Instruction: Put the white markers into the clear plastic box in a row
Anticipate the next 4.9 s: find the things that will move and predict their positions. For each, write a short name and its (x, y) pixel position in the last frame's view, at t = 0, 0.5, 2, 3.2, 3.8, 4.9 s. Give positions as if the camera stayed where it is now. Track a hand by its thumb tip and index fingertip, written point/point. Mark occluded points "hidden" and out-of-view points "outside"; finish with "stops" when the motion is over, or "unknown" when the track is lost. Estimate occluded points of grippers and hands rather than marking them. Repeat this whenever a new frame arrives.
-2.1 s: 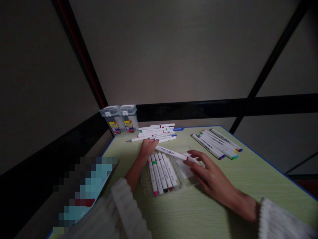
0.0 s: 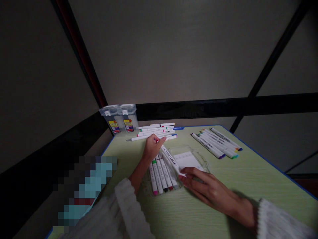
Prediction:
white marker with red cap: (171, 159) (174, 161) (173, 165) (172, 166) (173, 167) (173, 169)
left hand: (165, 138)/(158, 143) (169, 143)/(168, 145) (169, 148)/(169, 148) stops
right hand: (189, 185)/(178, 180) (185, 187)/(179, 180) (180, 189)/(176, 182) (181, 191)/(175, 181) stops

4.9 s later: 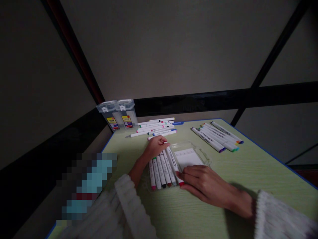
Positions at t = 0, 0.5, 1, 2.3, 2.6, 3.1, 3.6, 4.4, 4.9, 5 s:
white marker with red cap: (173, 163) (172, 164) (172, 162) (170, 163) (170, 164) (170, 163) (172, 160) (176, 150) (178, 146) (178, 146)
left hand: (169, 145)/(167, 144) (169, 146)/(167, 145) (168, 145)/(166, 144) (164, 142)/(163, 146) (163, 141)/(161, 147) (165, 139)/(163, 146) (165, 140)/(166, 144) (162, 137)/(164, 134) stops
right hand: (181, 186)/(175, 178) (180, 188)/(176, 181) (180, 185)/(175, 181) (178, 187)/(173, 183) (178, 189)/(173, 182) (179, 187)/(173, 179) (179, 183)/(171, 174) (191, 166)/(184, 167) (198, 165)/(186, 163) (197, 163)/(187, 162)

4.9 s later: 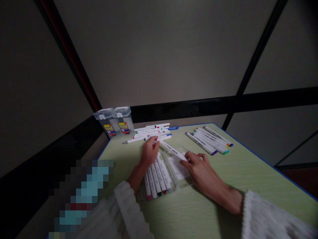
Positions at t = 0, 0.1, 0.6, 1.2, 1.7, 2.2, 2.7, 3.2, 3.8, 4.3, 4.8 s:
white marker with red cap: (173, 151) (174, 151) (175, 148) (178, 145) (185, 143) (190, 143) (190, 143) (191, 144) (194, 144) stops
left hand: (159, 142)/(160, 138) (159, 141)/(159, 138) (159, 142)/(161, 138) (160, 144)/(162, 139) (160, 145)/(163, 141) (161, 145)/(164, 142) (162, 145)/(165, 143) (162, 146)/(165, 145) stops
right hand: (193, 169)/(182, 167) (192, 167)/(183, 166) (197, 165)/(184, 160) (203, 161)/(188, 155) (207, 158)/(192, 150) (194, 158)/(195, 152) (193, 160)/(197, 158) (195, 161)/(200, 161) stops

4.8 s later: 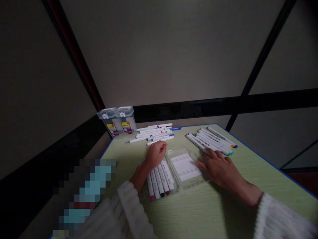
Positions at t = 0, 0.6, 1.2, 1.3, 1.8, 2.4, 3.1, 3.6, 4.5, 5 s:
left hand: (164, 147)/(168, 147) (165, 147)/(168, 147) (165, 147)/(168, 148) (165, 147)/(168, 147) (159, 149)/(160, 141) (160, 149)/(161, 140) (160, 149)/(161, 140) (161, 149)/(162, 142) stops
right hand: (197, 162)/(203, 159) (198, 162)/(203, 155) (197, 161)/(200, 152) (197, 161)/(199, 152) (198, 161)/(198, 152) stops

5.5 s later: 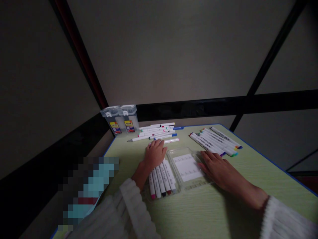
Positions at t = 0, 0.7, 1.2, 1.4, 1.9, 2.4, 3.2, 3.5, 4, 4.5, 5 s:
white marker with pink cap: (166, 141) (167, 142) (167, 143) (167, 142) (167, 140) (167, 141) (170, 138) (169, 136) (167, 137) (169, 135) (176, 138)
white marker with blue cap: (163, 136) (163, 136) (163, 136) (163, 136) (163, 136) (163, 136) (163, 136) (164, 136) (166, 141) stops
left hand: (165, 148)/(165, 142) (166, 148)/(163, 146) (166, 148)/(163, 148) (166, 148)/(164, 149) (167, 148)/(165, 149) (167, 149)/(165, 148) (167, 149)/(167, 145) (162, 148)/(168, 143) (161, 141)/(169, 140) (163, 137)/(164, 135) (163, 133)/(162, 138)
right hand: (199, 162)/(200, 154) (199, 162)/(199, 154) (199, 163)/(199, 155) (199, 163)/(199, 154) (199, 163)/(200, 154) (199, 163)/(200, 154) (200, 163)/(199, 152) (201, 162)/(194, 151) (200, 162)/(194, 152) (200, 162)/(192, 153) (200, 160)/(193, 147)

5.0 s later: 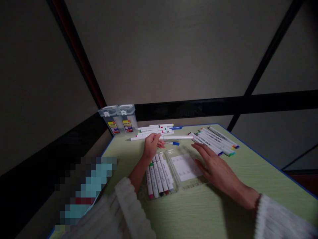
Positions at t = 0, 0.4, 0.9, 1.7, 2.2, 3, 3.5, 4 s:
white marker with pink cap: (175, 137) (175, 140) (175, 146) (175, 155) (175, 159) (174, 164) (173, 167) (172, 168)
left hand: (162, 132)/(161, 138) (162, 132)/(161, 140) (162, 131)/(161, 139) (165, 133)/(159, 137) (166, 136)/(163, 141) (164, 143)/(165, 147) (164, 146)/(164, 150) (165, 147)/(165, 150)
right hand: (199, 160)/(191, 146) (200, 157)/(192, 143) (198, 160)/(189, 155) (190, 180)/(181, 170) (188, 185)/(180, 174) (184, 188)/(177, 177) (182, 191)/(176, 179) (181, 193)/(175, 179)

